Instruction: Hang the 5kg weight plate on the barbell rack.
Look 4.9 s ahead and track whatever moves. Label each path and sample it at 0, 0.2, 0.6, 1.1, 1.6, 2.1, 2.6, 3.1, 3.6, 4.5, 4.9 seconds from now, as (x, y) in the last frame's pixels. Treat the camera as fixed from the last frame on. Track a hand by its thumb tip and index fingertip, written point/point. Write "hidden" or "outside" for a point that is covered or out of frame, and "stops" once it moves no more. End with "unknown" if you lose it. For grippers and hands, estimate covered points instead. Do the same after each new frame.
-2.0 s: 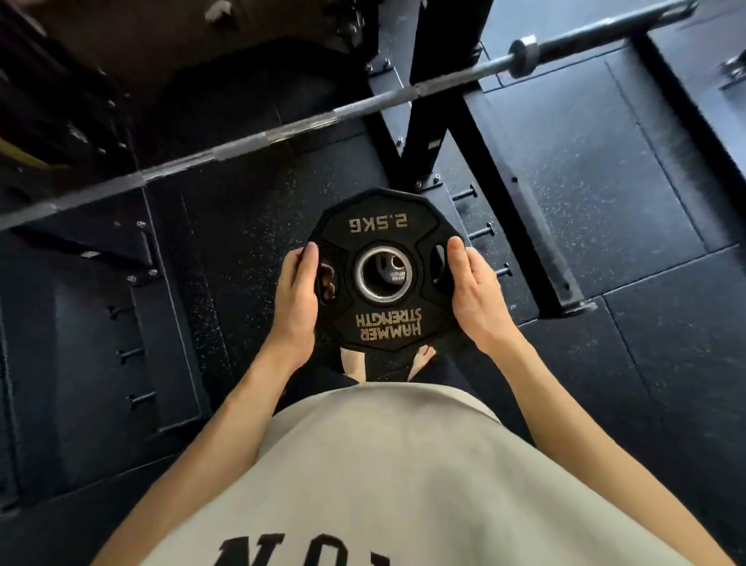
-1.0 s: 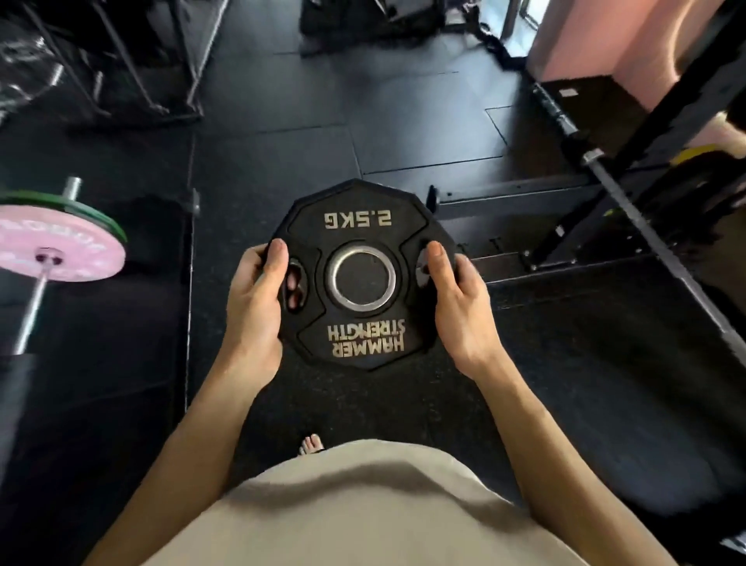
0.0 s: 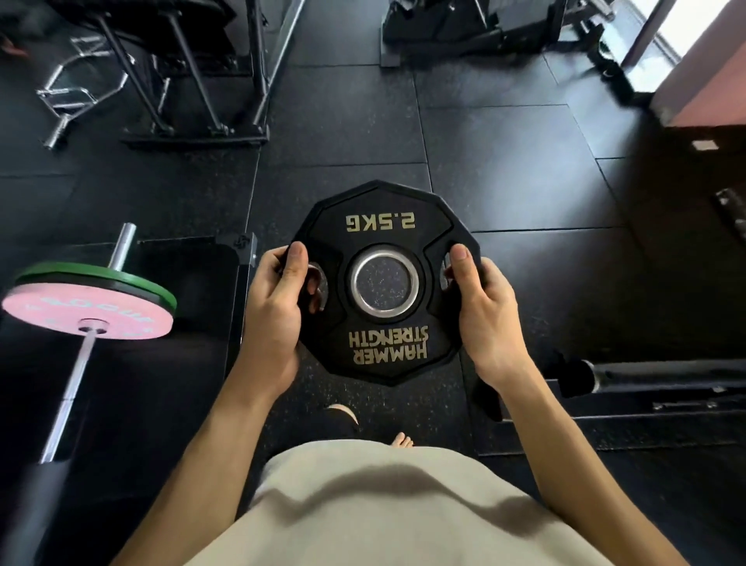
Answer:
black 2.5kg weight plate: (384, 282) (370, 179) (392, 43) outside outside outside outside outside outside outside outside
left hand: (301, 244)/(316, 259) (303, 146)/(315, 160) (349, 4)/(357, 21) outside outside outside outside outside outside outside outside
right hand: (456, 246)/(444, 276) (429, 153)/(420, 179) (443, 26)/(431, 51) outside outside outside outside outside outside outside outside

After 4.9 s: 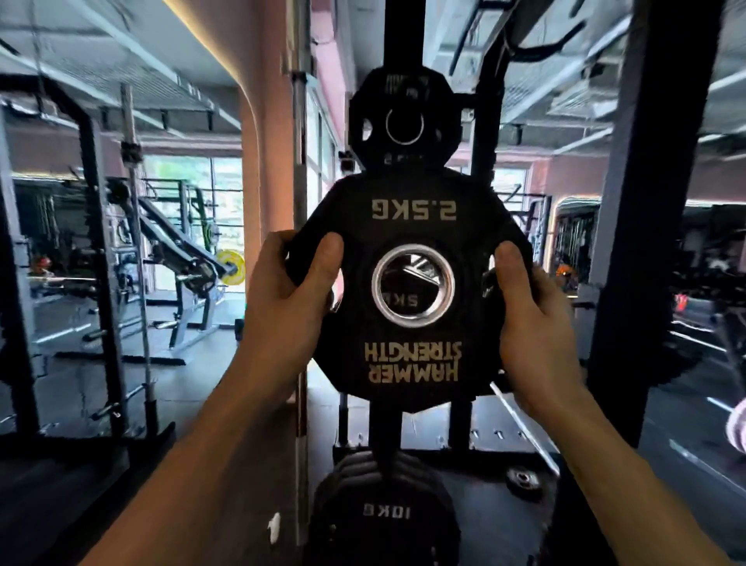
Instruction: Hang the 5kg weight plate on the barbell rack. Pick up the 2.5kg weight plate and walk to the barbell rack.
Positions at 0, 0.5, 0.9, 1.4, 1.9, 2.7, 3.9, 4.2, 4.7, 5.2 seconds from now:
black 2.5kg weight plate: (413, 286) (418, 101) (412, 96) (407, 120) (406, 123) hidden hidden hidden hidden hidden
left hand: (338, 230)/(329, 247) (361, 47)/(353, 70) (372, 48)/(360, 69) (370, 86)/(362, 97) (367, 110)/(356, 101) (370, 380)/(371, 378) outside unknown
right hand: (499, 239)/(474, 269) (487, 62)/(465, 96) (467, 60)/(451, 96) (451, 90)/(438, 119) (447, 110)/(449, 132) (477, 352)/(468, 372) unknown

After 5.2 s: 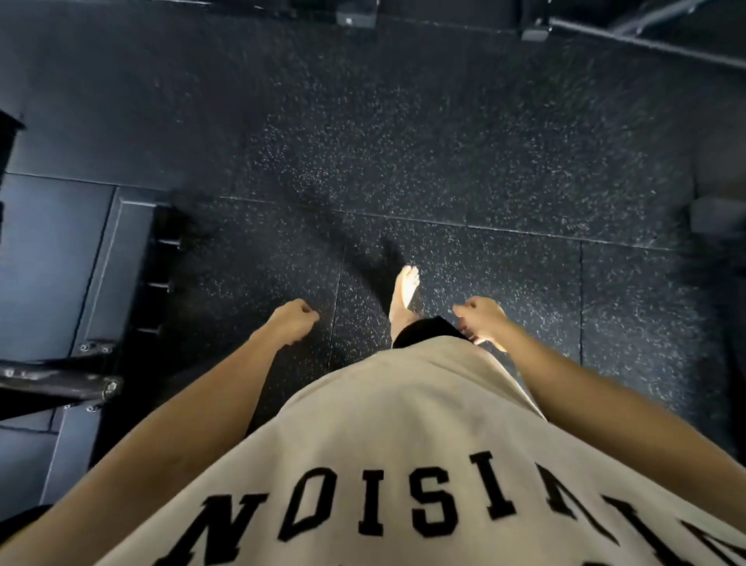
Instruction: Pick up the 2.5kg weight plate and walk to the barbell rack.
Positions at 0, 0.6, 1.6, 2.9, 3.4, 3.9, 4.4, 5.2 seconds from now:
left hand: (314, 310)/(310, 314) (267, 149)/(265, 161) outside outside outside outside outside outside
right hand: (456, 302)/(459, 313) (379, 78)/(384, 83) outside outside outside outside outside outside

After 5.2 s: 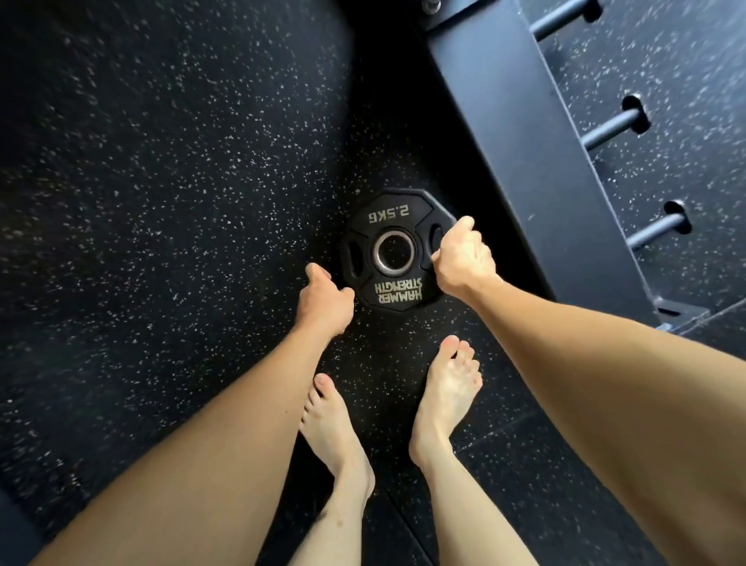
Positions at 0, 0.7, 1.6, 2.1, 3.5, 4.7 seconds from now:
black 2.5kg weight plate: (394, 251) (394, 266) hidden hidden hidden hidden
left hand: (341, 284)/(329, 275) (341, 268)/(322, 247) unknown
right hand: (445, 251)/(459, 236) (446, 266)/(462, 257) unknown

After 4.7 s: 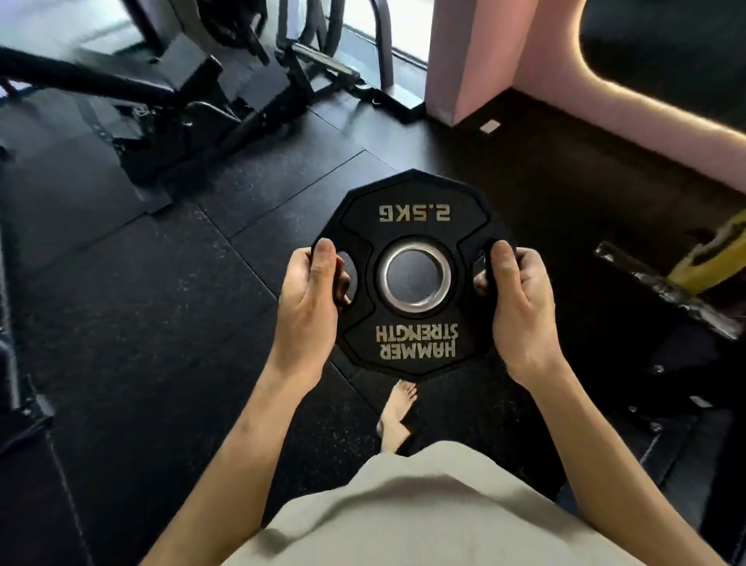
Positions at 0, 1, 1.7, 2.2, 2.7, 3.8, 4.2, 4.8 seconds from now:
black 2.5kg weight plate: (414, 277) outside outside outside outside hidden hidden hidden
left hand: (326, 238)/(345, 267) outside outside outside outside unknown
right hand: (501, 241)/(488, 259) outside outside outside outside unknown

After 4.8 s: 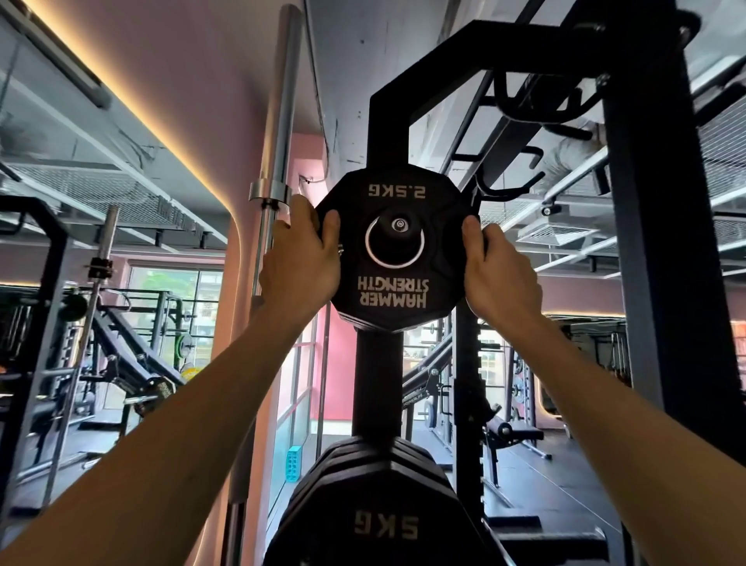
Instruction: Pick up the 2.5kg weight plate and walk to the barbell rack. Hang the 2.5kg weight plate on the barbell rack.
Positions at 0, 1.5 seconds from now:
black 2.5kg weight plate: (395, 244) (388, 316)
left hand: (335, 208)/(313, 222) (354, 547)/outside
right hand: (473, 214)/(475, 248) (418, 548)/outside

